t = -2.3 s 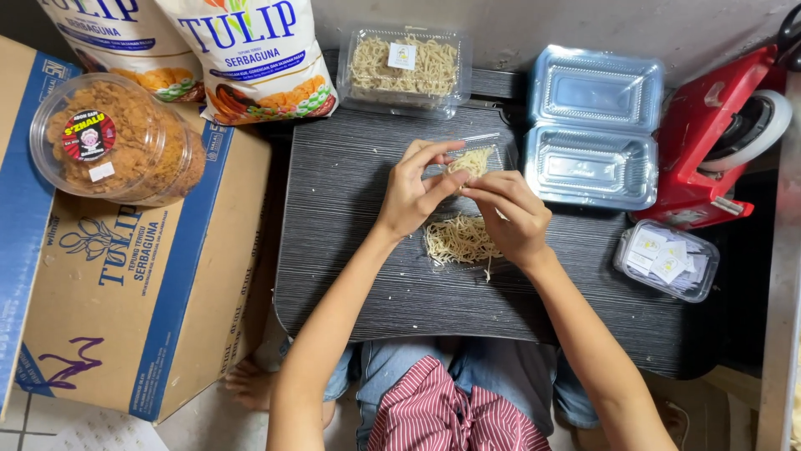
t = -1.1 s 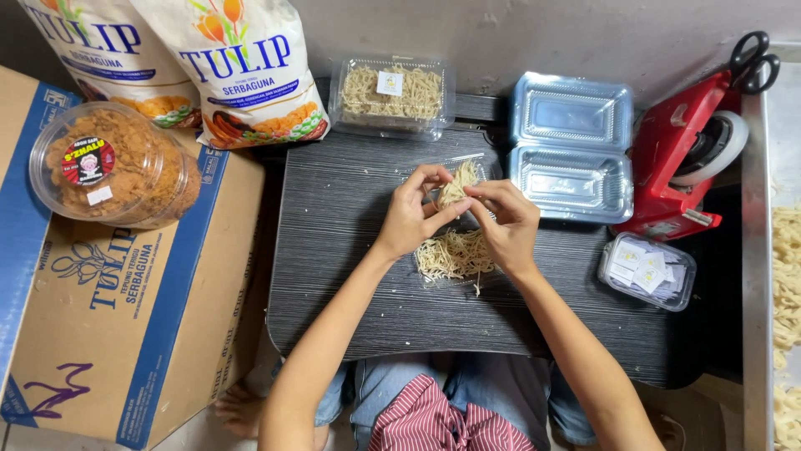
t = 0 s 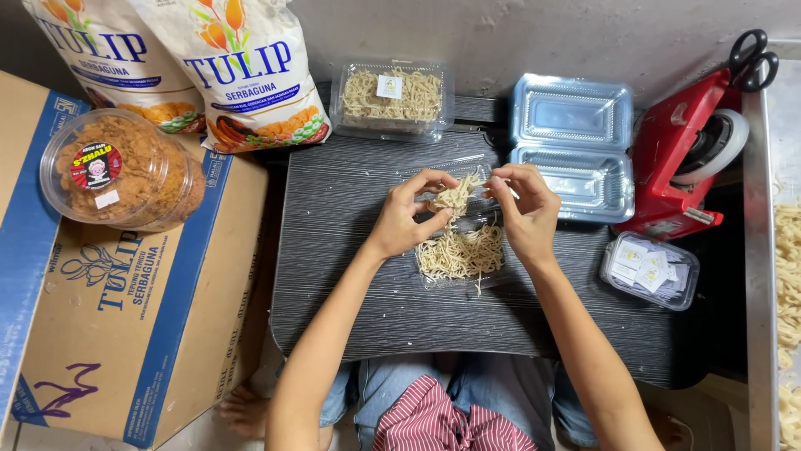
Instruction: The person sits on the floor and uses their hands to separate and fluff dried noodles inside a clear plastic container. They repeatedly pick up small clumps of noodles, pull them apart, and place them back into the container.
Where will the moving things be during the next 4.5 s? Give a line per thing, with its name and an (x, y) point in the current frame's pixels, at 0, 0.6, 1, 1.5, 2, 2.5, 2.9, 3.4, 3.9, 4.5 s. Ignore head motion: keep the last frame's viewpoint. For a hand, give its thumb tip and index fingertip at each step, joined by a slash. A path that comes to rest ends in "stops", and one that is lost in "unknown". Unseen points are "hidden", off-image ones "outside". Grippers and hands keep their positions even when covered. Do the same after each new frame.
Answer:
clump of pale dried noodles: (454, 197) (457, 188) (453, 202) (451, 202) (450, 200) (442, 188) (429, 183) (429, 180) (442, 187) (432, 179)
left hand: (452, 212)/(456, 183) (454, 213)/(454, 199) (453, 218)/(460, 186) (453, 218)/(458, 187) (454, 218)/(454, 179) (449, 210)/(432, 179) (428, 198)/(417, 170) (426, 192)/(415, 159) (437, 198)/(432, 166) (409, 178)/(410, 154)
right hand: (494, 178)/(494, 169) (473, 194)/(481, 174) (463, 201)/(468, 178) (463, 199)/(466, 176) (471, 194)/(466, 183) (469, 204)/(471, 193) (500, 204)/(495, 196) (450, 260)/(450, 248) (450, 205)/(448, 201) (460, 214)/(467, 203)

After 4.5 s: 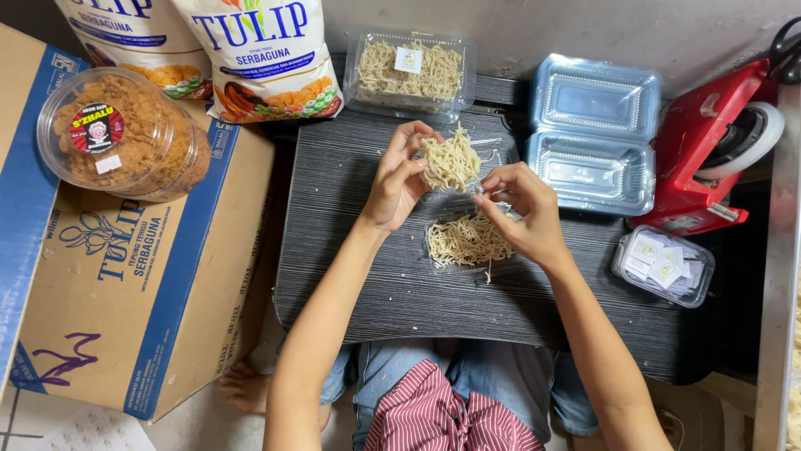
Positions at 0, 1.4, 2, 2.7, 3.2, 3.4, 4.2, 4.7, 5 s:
clump of pale dried noodles: (449, 160) (442, 158) (464, 181) (462, 174) (457, 167) (463, 172) (464, 198) (465, 196) (476, 190)
left hand: (427, 157)/(427, 133) (440, 160)/(424, 157) (476, 206)/(476, 195) (468, 187)/(466, 182) (458, 184)/(454, 181) (465, 202)/(459, 193) (476, 205)/(478, 178) (472, 199)/(474, 186) (471, 194)/(465, 183)
right hand: (477, 198)/(485, 187) (487, 216)/(476, 192) (474, 215)/(484, 188) (476, 211)/(477, 204) (469, 246)/(480, 224) (471, 222)/(477, 224) (492, 182)/(493, 175) (490, 183)/(494, 175) (510, 172)/(510, 168)

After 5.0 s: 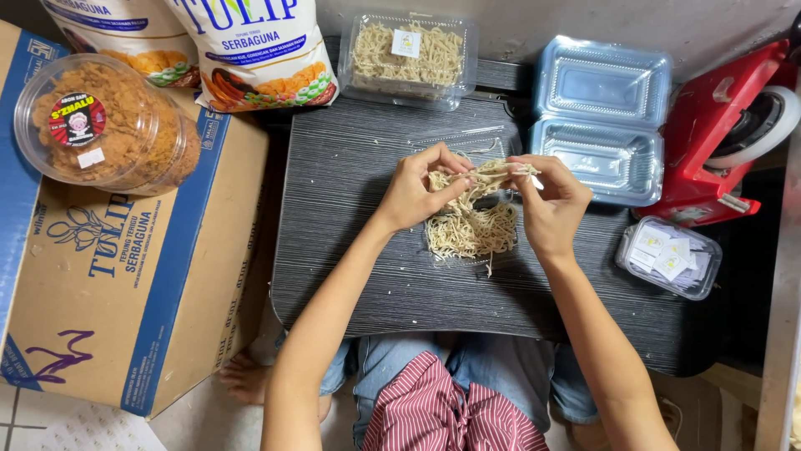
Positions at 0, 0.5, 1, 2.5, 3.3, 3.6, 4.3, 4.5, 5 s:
clump of pale dried noodles: (476, 182) (473, 183) (478, 174) (449, 159) (477, 179) (468, 180) (468, 187) (457, 175) (469, 186)
left hand: (470, 186)/(465, 174) (474, 191)/(474, 171) (461, 170)/(456, 159) (438, 152)/(436, 137) (483, 189)/(483, 172) (478, 179)/(483, 167) (480, 198)/(483, 172) (469, 177)/(468, 156) (473, 183)/(477, 168)
right hand: (511, 163)/(511, 158) (489, 176)/(500, 157) (523, 160)/(527, 151) (568, 162)/(565, 135) (489, 196)/(494, 162) (493, 190)/(495, 167) (532, 164)/(542, 156) (508, 199)/(518, 179) (490, 186)/(492, 179)

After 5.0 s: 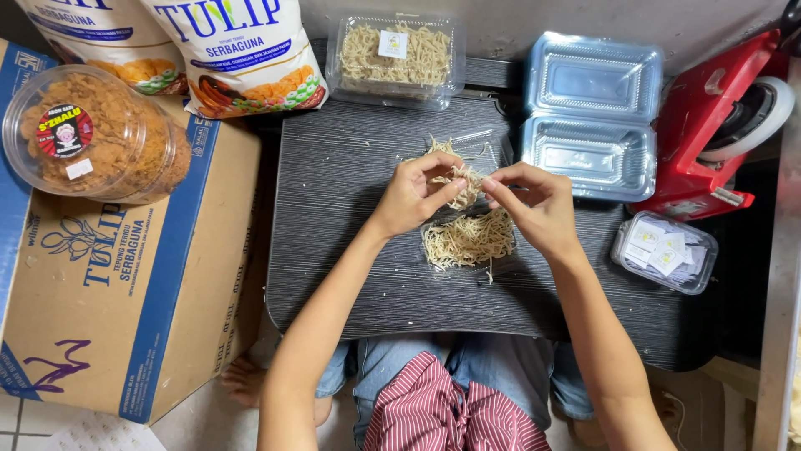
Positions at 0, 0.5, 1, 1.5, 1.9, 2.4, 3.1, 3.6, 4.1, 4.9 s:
clump of pale dried noodles: (461, 185) (446, 164) (463, 184) (449, 174) (438, 166) (441, 165) (460, 169) (460, 191) (463, 187) (437, 166)
left hand: (464, 183)/(469, 168) (442, 158)/(441, 136) (472, 199)/(466, 172) (460, 185)/(444, 171) (444, 163)/(428, 152) (452, 168)/(433, 158) (470, 205)/(469, 152) (469, 196)/(460, 182) (465, 202)/(458, 178) (423, 159)/(419, 142)
right hand: (482, 185)/(484, 179) (482, 237)/(488, 227) (481, 193)/(484, 190) (508, 180)/(501, 193) (499, 191)/(497, 203) (469, 258)/(469, 239) (488, 182)/(483, 177) (472, 206)/(474, 191) (503, 181)/(500, 185) (480, 209)/(480, 204)

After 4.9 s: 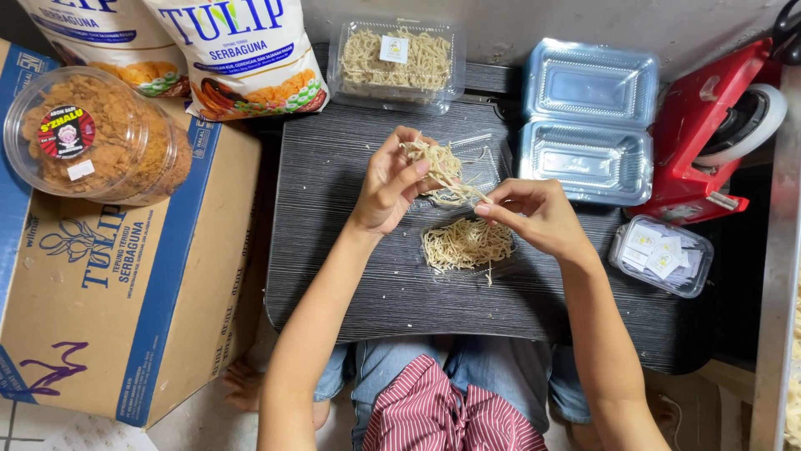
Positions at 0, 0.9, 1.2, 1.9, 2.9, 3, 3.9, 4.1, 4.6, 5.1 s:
clump of pale dried noodles: (438, 169) (442, 169) (431, 160) (452, 191) (448, 184) (446, 180) (446, 182) (452, 190) (463, 184) (469, 190)
left hand: (424, 163)/(420, 145) (447, 169)/(442, 152) (431, 158)/(423, 143) (475, 219)/(460, 184) (464, 200)/(449, 177) (462, 196)/(449, 175) (462, 203)/(450, 179) (471, 220)/(456, 187) (471, 194)/(475, 181) (466, 186)/(471, 176)
right hand: (480, 212)/(480, 208) (461, 212)/(463, 211) (465, 225)/(469, 230) (497, 191)/(492, 213) (486, 203)/(491, 202) (500, 200)/(506, 202) (496, 215)/(505, 223) (490, 225)/(506, 238) (473, 196)/(478, 176) (477, 198)/(486, 172)

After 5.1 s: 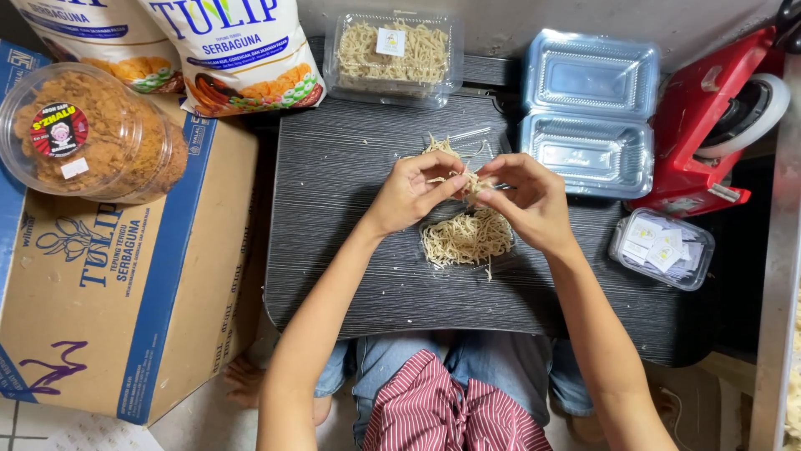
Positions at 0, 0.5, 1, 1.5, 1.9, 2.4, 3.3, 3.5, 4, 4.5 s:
clump of pale dried noodles: (468, 185) (463, 191) (469, 183) (473, 179) (469, 182) (457, 183) (459, 172) (457, 177) (459, 178) (451, 165)
left hand: (465, 181)/(470, 171) (471, 184)/(472, 171) (474, 194)/(474, 169) (471, 191)/(470, 161) (464, 190)/(465, 165) (452, 181)/(468, 172) (460, 181)/(457, 166) (468, 188)/(463, 174) (467, 192)/(465, 176) (446, 168)/(443, 158)
right hand: (476, 194)/(485, 167) (460, 212)/(468, 172) (477, 184)/(484, 174) (481, 185)/(487, 157) (487, 179)/(494, 163) (501, 176)/(501, 166) (477, 192)/(488, 179) (476, 185)/(481, 173) (476, 188)/(483, 177) (494, 181)/(495, 172)

